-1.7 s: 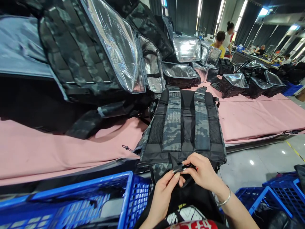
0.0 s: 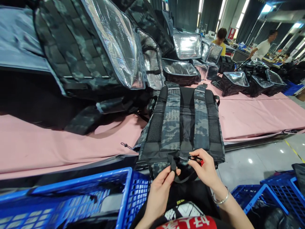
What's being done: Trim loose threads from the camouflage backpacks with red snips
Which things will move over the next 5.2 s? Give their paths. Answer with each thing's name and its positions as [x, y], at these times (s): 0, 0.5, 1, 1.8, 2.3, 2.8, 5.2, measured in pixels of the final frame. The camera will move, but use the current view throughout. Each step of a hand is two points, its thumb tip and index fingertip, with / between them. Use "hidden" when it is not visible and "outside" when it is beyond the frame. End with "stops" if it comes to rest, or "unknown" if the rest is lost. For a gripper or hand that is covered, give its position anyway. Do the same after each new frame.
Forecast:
camouflage backpack: [182, 126] [182, 126] [180, 127] [177, 124] [177, 124] [176, 127] [187, 106]
thread snips with red ribbon: [193, 158] [186, 164] [203, 158] [207, 170] [206, 169] [204, 167] hidden
left hand: [174, 173]/[175, 168] [175, 171]/[176, 165] [168, 171]/[161, 164] [195, 170]/[194, 165] [194, 170]/[193, 165] [192, 175]/[192, 172] unknown
right hand: [191, 162]/[191, 157] [188, 166]/[187, 165] [201, 162]/[201, 158] [203, 174]/[204, 168] [205, 173]/[206, 169] [197, 168]/[202, 172] unknown

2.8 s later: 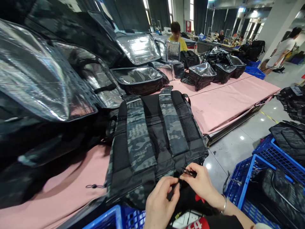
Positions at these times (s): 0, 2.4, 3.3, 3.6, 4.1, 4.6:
camouflage backpack: [153, 140] [158, 114] [158, 112] [156, 113] [159, 119] [164, 126]
thread snips with red ribbon: [189, 172] hidden [205, 120] [202, 119] [201, 132] [191, 150]

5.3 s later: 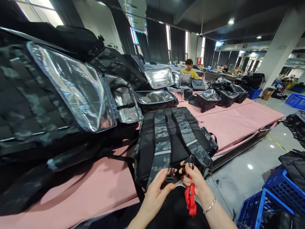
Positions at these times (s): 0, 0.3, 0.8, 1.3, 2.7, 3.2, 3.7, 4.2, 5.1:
camouflage backpack: [173, 143] [172, 144] [172, 145] [172, 144] hidden [185, 144] [187, 145] [183, 142] [183, 142]
thread snips with red ribbon: [191, 165] [191, 165] [190, 163] [191, 165] [223, 171] [182, 181] [186, 181] [176, 199] [172, 204]
left hand: [172, 181]/[175, 173] [174, 180]/[176, 178] [176, 177]/[177, 181] [177, 179]/[176, 171] unknown
right hand: [187, 165]/[183, 165] [182, 164]/[184, 169] [177, 170]/[184, 171] [184, 165]/[185, 171] [212, 166]/[212, 157] [179, 184]/[176, 172] [180, 186]/[180, 175] [177, 206]/[173, 195] [177, 206]/[171, 201]

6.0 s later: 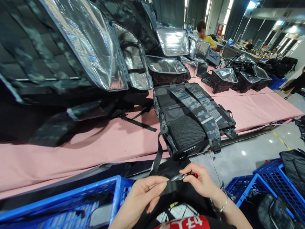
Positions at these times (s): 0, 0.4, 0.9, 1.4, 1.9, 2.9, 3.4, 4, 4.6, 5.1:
camouflage backpack: [192, 118] [191, 119] [192, 118] [191, 118] [192, 118] [191, 118] [192, 119] [192, 118] [191, 119] [183, 125]
thread snips with red ribbon: [184, 176] [184, 173] [182, 174] [183, 173] [189, 166] [183, 164] [176, 170] [178, 166] [191, 166] [224, 159]
left hand: [167, 184]/[169, 187] [164, 182]/[166, 183] [165, 181]/[166, 182] [167, 179]/[167, 181] [165, 176]/[166, 180] [167, 177]/[166, 173] [165, 177]/[165, 171] [165, 175]/[163, 168] [167, 165]/[166, 156] [166, 156]/[168, 142]
right hand: [185, 178]/[182, 177] [185, 177]/[182, 173] [186, 176]/[182, 173] [186, 174]/[183, 173] [187, 170]/[184, 165] [176, 167]/[177, 166] [178, 175]/[176, 169] [181, 171]/[179, 169] [188, 169]/[188, 165] [222, 160]/[221, 155]

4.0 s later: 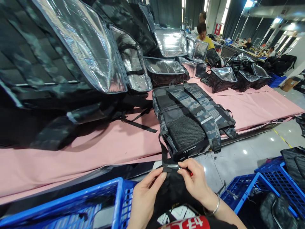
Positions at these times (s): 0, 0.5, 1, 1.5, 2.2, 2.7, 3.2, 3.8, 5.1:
camouflage backpack: [191, 118] [190, 119] [183, 125] [166, 137] [174, 138] [173, 130] [173, 133] stops
thread snips with red ribbon: [178, 167] [191, 167] [224, 159] [213, 163] [211, 170] [219, 146] [224, 154] [189, 170] [194, 169]
left hand: [165, 176]/[164, 169] [168, 166]/[166, 156] [166, 157]/[168, 143] unknown
right hand: [182, 171]/[180, 170] [189, 169]/[188, 165] [222, 159]/[221, 155] [208, 164]/[210, 160] [207, 171]/[210, 167] [216, 147]/[218, 148] [221, 156]/[221, 151] [190, 177]/[189, 167] [195, 174]/[195, 168]

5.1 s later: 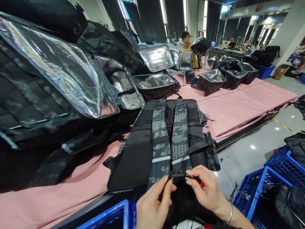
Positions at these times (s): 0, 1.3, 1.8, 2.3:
thread snips with red ribbon: [187, 176] [198, 172] [188, 173] [189, 175]
left hand: [171, 187]/[172, 179] [184, 187]/[182, 179] [173, 182]/[171, 180] [175, 182]/[174, 180]
right hand: [189, 182]/[187, 175] [186, 176]/[191, 178] [190, 179]/[189, 173] [191, 179]/[190, 173]

